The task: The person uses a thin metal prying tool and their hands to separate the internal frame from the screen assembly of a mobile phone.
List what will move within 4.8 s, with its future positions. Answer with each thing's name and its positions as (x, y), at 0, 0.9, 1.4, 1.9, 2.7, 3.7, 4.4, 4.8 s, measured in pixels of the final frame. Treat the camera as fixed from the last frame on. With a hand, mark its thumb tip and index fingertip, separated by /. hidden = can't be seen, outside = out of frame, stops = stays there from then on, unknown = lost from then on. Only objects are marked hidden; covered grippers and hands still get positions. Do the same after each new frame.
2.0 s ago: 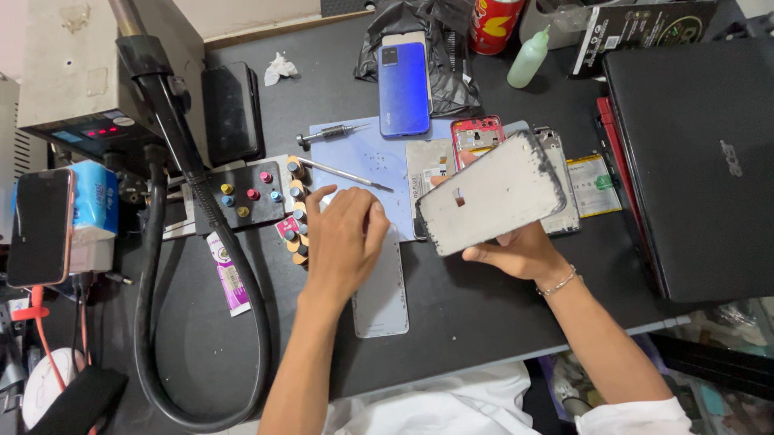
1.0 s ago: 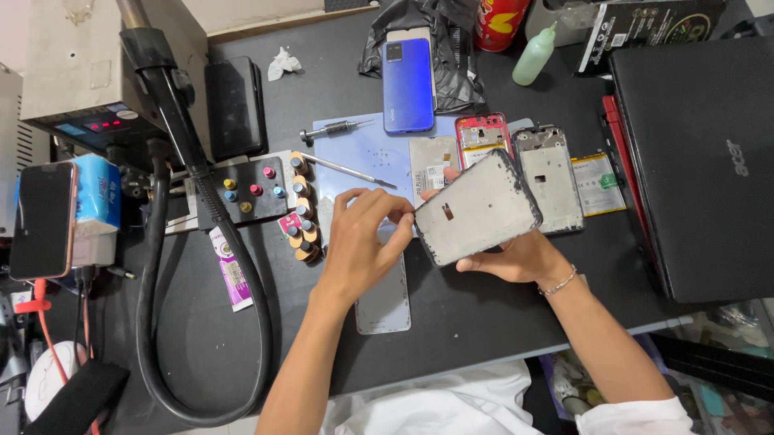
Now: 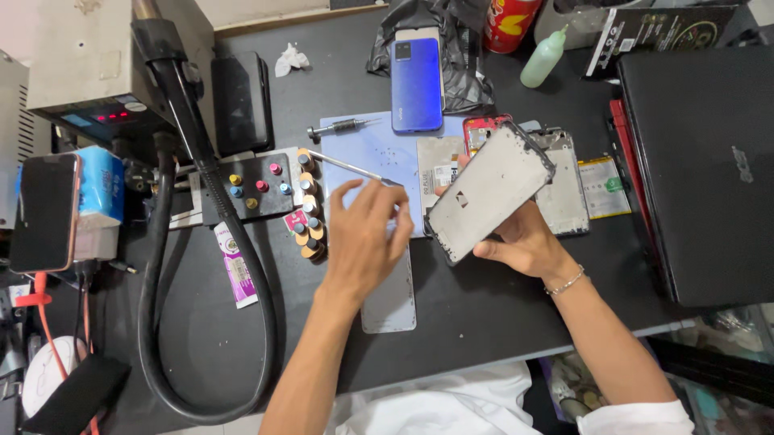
grey phone mid-frame with black rim: (490, 191) (491, 172) (479, 175) (466, 170) (459, 172) (471, 177) (472, 176) (462, 179)
left hand: (404, 207)/(403, 203) (417, 222)/(421, 212) (420, 222)/(421, 216) (418, 219)/(418, 211) (414, 220)/(413, 215) (423, 225)/(425, 216) (423, 225)/(424, 216) (421, 225)/(419, 219)
right hand: (472, 252)/(476, 155) (493, 224)/(462, 173) (482, 220)/(460, 178) (478, 210)/(457, 187) (472, 216)/(451, 194) (480, 224)/(465, 170) (479, 229)/(468, 167) (470, 232)/(462, 171)

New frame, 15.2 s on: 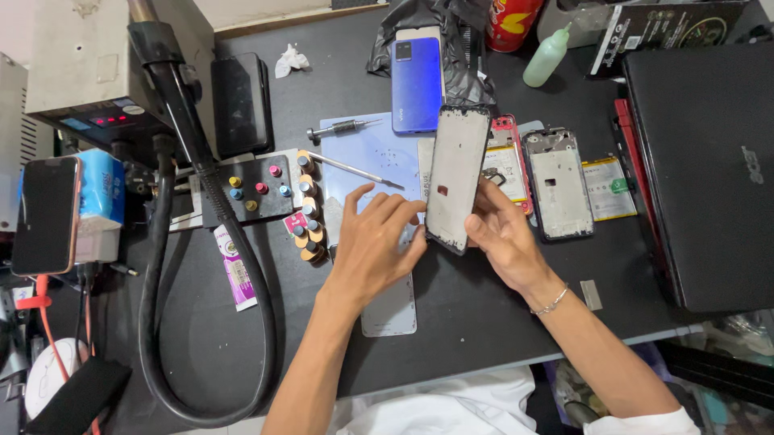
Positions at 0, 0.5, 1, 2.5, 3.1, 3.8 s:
grey phone mid-frame with black rim: (457, 178) (455, 182) (455, 182) (452, 186) (448, 189) (444, 190)
right hand: (468, 220)/(460, 175) (466, 225)/(457, 176) (463, 227)/(456, 178) (460, 231)/(454, 180) (454, 235)/(447, 188) (456, 236)/(445, 191)

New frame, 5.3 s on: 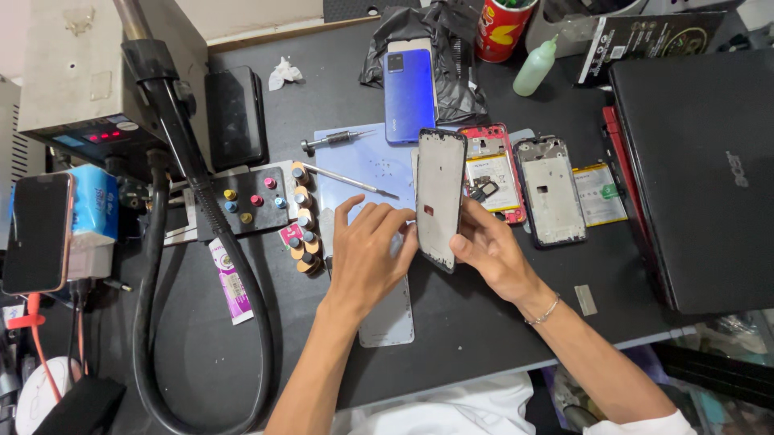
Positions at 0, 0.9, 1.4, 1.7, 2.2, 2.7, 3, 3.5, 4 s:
right hand: (451, 241)/(440, 199) (451, 242)/(440, 198) (441, 254)/(435, 202) (441, 254)/(433, 207) (445, 247)/(436, 201) (453, 246)/(441, 202) (448, 250)/(439, 204) (447, 243)/(438, 200) (450, 234)/(443, 189)

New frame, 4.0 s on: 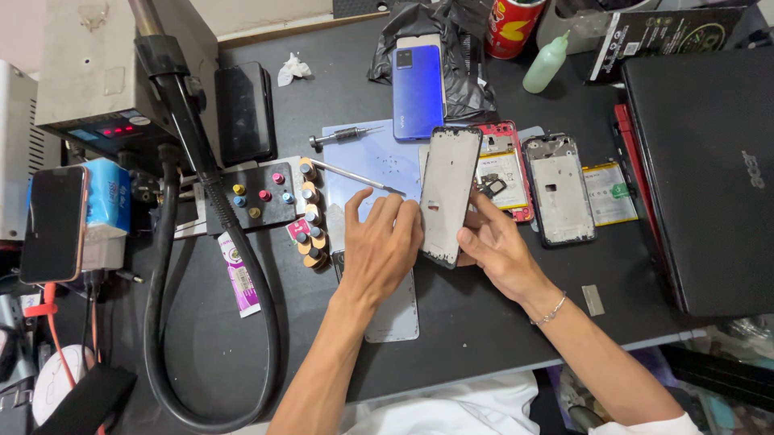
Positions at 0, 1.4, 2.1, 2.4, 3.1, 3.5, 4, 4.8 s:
grey phone mid-frame with black rim: (449, 195) (453, 185) (456, 191) (446, 194) (439, 200) (436, 199) (434, 204) (432, 205)
left hand: (412, 217)/(411, 217) (391, 204)/(383, 219) (420, 225)/(419, 218) (417, 222)/(416, 217) stops
right hand: (459, 232)/(453, 187) (460, 232)/(459, 180) (453, 238)/(450, 197) (450, 238)/(447, 207) (443, 245)/(441, 220) (446, 245)/(436, 216) (445, 252)/(430, 225) (448, 257)/(433, 224)

